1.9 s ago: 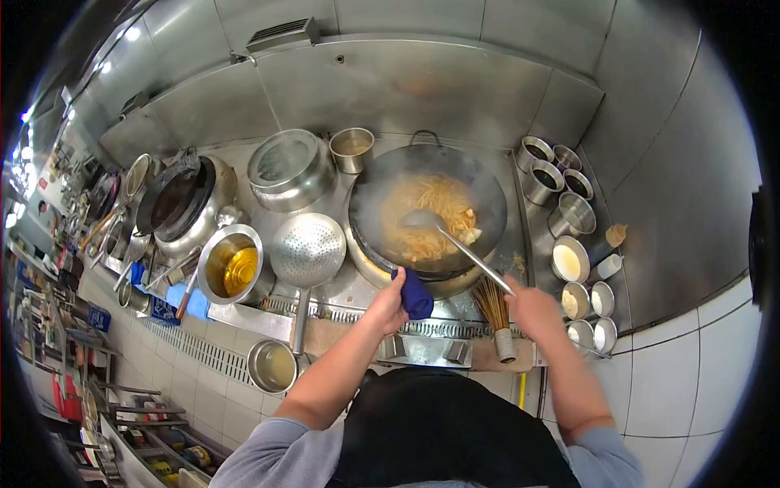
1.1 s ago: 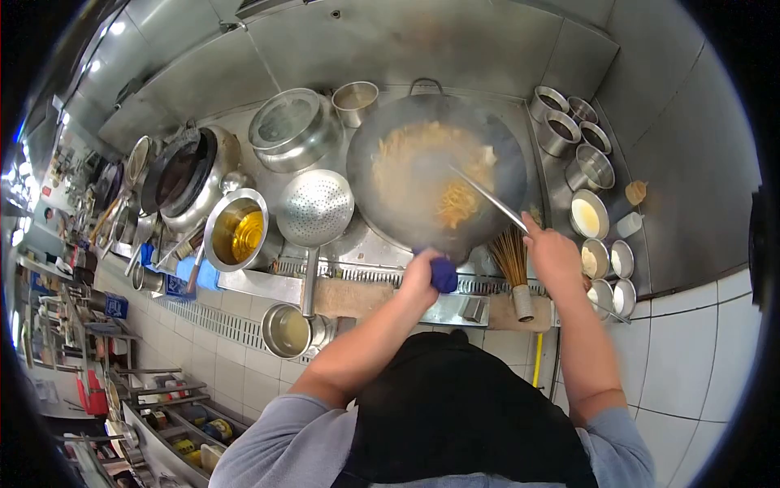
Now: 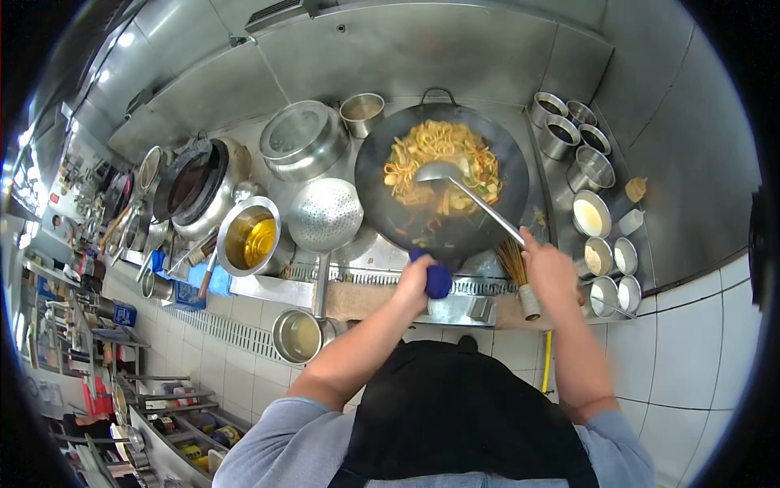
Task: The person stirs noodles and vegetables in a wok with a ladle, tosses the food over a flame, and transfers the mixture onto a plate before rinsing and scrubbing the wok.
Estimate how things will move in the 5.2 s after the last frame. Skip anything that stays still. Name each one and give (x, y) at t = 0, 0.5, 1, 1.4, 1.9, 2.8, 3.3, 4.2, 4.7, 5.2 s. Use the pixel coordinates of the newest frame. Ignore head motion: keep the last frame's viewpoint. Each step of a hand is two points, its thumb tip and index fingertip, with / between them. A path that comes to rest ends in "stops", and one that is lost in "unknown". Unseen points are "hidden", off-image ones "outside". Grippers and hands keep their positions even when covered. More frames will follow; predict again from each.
large black wok: (441, 183) (440, 168) stops
long steel ladle with wooden grip: (479, 201) (520, 210) (478, 170) (443, 159) (455, 165) (504, 224) (528, 195) (477, 168) (502, 200) (500, 202)
dark blue cloth: (436, 279) (443, 243) (442, 241) (425, 291) (410, 306) (405, 307) (406, 305) (445, 242) stops
stir-fried noodles and vegetables: (442, 166) (437, 173) (431, 170) (426, 174) (436, 185) (441, 171) stops
left hand: (433, 260)/(434, 258) (435, 225)/(438, 228) (436, 220)/(438, 224) (428, 260)/(436, 273) (416, 286)/(423, 292) (411, 287)/(415, 292) (409, 285)/(418, 289) (441, 220)/(443, 224) (445, 223)/(445, 226) (446, 225)/(445, 228)
right hand: (529, 258)/(526, 233) (575, 258)/(570, 235) (508, 222)/(511, 203) (489, 195)/(479, 171) (539, 191)/(515, 167) (563, 273)/(556, 247) (583, 231)/(580, 212) (494, 217)/(498, 202) (526, 258)/(531, 236) (531, 280)/(535, 250)

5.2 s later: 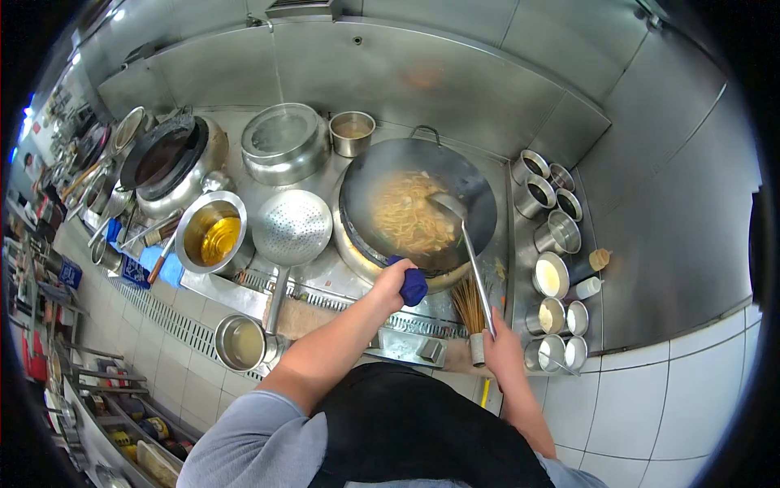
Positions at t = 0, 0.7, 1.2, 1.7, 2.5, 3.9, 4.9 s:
long steel ladle with wooden grip: (472, 254) (503, 242) (428, 270) (460, 235) (246, 241) (506, 246) (441, 231)
dark blue cloth: (413, 285) (388, 305) (335, 343) (341, 341) (300, 349) (327, 347) (364, 316)
left hand: (414, 265)/(412, 268) (393, 279)/(402, 290) (341, 326)/(350, 328) (346, 325)/(354, 327) (299, 333)/(311, 334) (331, 333)/(340, 336) (360, 290)/(380, 299)
right hand: (488, 332)/(497, 305) (509, 316)/(514, 291) (465, 332)/(464, 302) (471, 305)/(478, 278) (282, 284)/(271, 266) (506, 293)/(503, 280) (459, 298)/(464, 270)

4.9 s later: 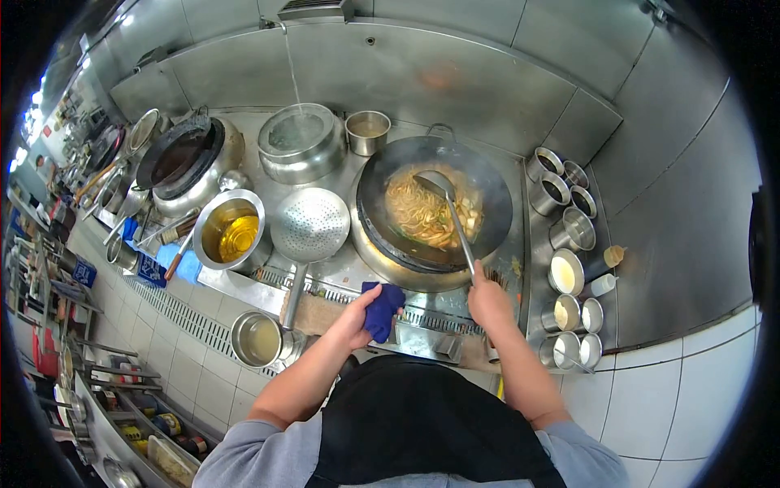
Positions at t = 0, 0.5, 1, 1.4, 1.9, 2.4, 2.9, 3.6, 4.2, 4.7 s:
large black wok: (435, 201) (435, 201) (437, 213) (434, 232) (432, 236) (431, 232) (439, 202) stops
long steel ladle with wooden grip: (458, 227) (453, 237) (478, 262) (493, 252) (486, 245) (486, 249) (503, 202) (519, 235) (513, 258) (536, 252)
dark blue cloth: (381, 311) (423, 279) (430, 289) (420, 333) (408, 341) (403, 337) (420, 273) (384, 317) (423, 273) (424, 273)
stir-fried noodles and vegetables: (431, 209) (440, 203) (439, 218) (435, 215) (438, 196) (437, 191) (432, 210) (435, 216) (436, 206) (434, 201)
left hand: (378, 285)/(398, 294) (421, 251)/(429, 264) (430, 270)/(430, 273) (422, 311)/(424, 312) (415, 315)/(416, 313) (409, 316)/(410, 315) (424, 259)/(424, 259) (392, 298)/(399, 305) (426, 258)/(427, 259) (425, 261)/(423, 259)
right hand: (476, 293)/(481, 266) (494, 297)/(488, 271) (524, 323)/(521, 296) (543, 321)/(539, 290) (527, 319)/(526, 290) (530, 320)/(531, 292) (514, 244)/(519, 228) (576, 295)/(572, 268) (560, 326)/(562, 302) (590, 305)/(591, 285)

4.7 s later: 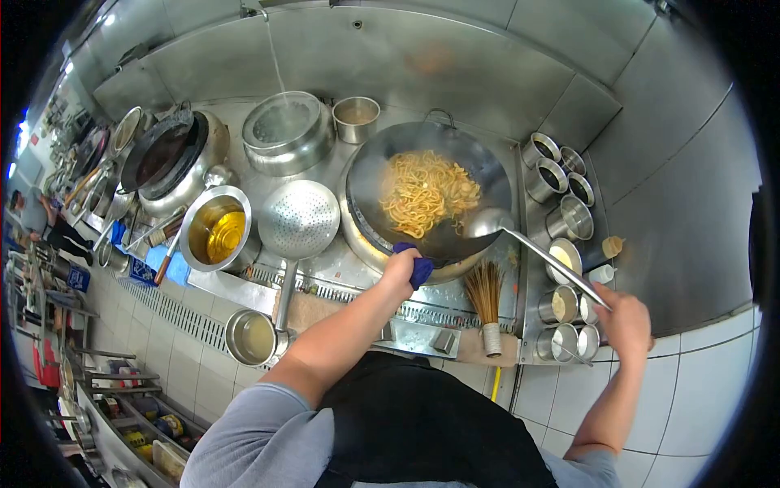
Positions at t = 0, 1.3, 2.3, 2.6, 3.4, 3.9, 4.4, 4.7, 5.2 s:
long steel ladle with wooden grip: (536, 249) (464, 193) (467, 229) (465, 236) (478, 254) stops
dark blue cloth: (418, 268) (420, 270) (419, 268) (399, 296) (467, 343) (485, 355) (423, 389) (352, 440) outside
left hand: (419, 256)/(417, 254) (421, 254)/(421, 254) (420, 250)/(420, 252) (406, 274)/(415, 285) (464, 349)/(462, 326) (458, 337)/(463, 328) (403, 379)/(397, 359) (321, 439)/(321, 423) outside
right hand: (591, 305)/(592, 283) (503, 261)/(506, 240) (500, 293)/(504, 267) (510, 305)/(514, 275) (480, 342)/(486, 329) (507, 345)/(500, 333) (443, 384)/(448, 374) (371, 439)/(378, 432) (298, 474)/(302, 463)

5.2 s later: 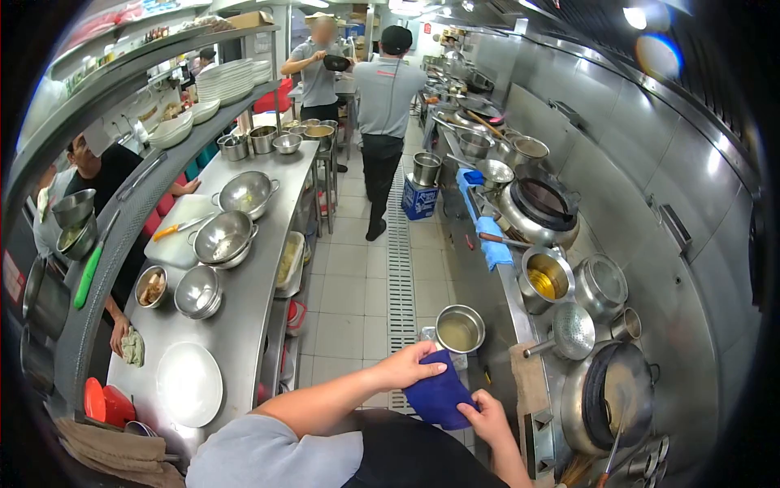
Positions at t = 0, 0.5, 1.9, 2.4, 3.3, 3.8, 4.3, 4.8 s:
long steel ladle with wooden grip: (615, 444) (615, 444) (615, 444) (615, 444) (633, 427) (634, 420) (637, 422) (633, 410)
dark blue cloth: (438, 392) (394, 371) (445, 403) (470, 415) (543, 418) (595, 411) stops
left hand: (447, 364)/(439, 363) (419, 389)/(417, 381) (423, 392)/(439, 381) (486, 416)/(482, 410) (558, 401)/(550, 416) (608, 392)/(601, 408) (607, 401)/(600, 411) (606, 397)/(601, 405)
right hand: (458, 406)/(470, 407) (422, 373)/(414, 368) (472, 399)/(462, 397) (485, 415)/(478, 405) (617, 465)/(625, 454) (616, 451)/(614, 452) (617, 448)/(616, 451) (633, 447)/(639, 441)

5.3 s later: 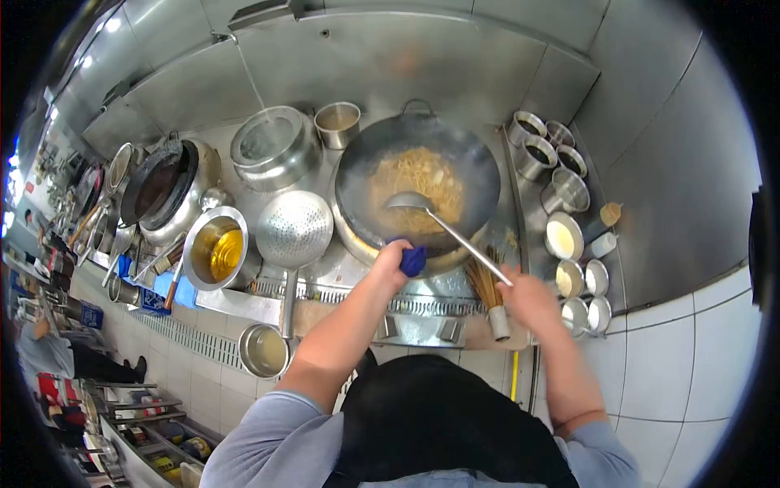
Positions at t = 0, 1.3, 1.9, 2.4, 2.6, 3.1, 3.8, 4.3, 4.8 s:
large black wok: (418, 184) (416, 201) (417, 201) (417, 191) (418, 189) (418, 197) (416, 184) stops
long steel ladle with wooden grip: (457, 237) (486, 245) (470, 237) (482, 256) (470, 254) (456, 231) (500, 231) (474, 189) (430, 191)
dark blue cloth: (412, 260) (410, 279) (397, 279) (406, 261) (405, 260) (406, 279) (415, 259) stops
left hand: (410, 249)/(415, 248) (406, 262)/(410, 265) (400, 269)/(403, 270) (402, 245)/(408, 250) (405, 242)/(411, 246) (405, 266)/(408, 268) (412, 245)/(414, 246) stops
right hand: (508, 285)/(509, 270) (540, 288)/(537, 261) (521, 284)/(519, 259) (540, 304)/(538, 280) (529, 307)/(526, 280) (502, 283)/(502, 258) (535, 287)/(538, 266) (492, 243)/(493, 222) (492, 220)/(478, 198)

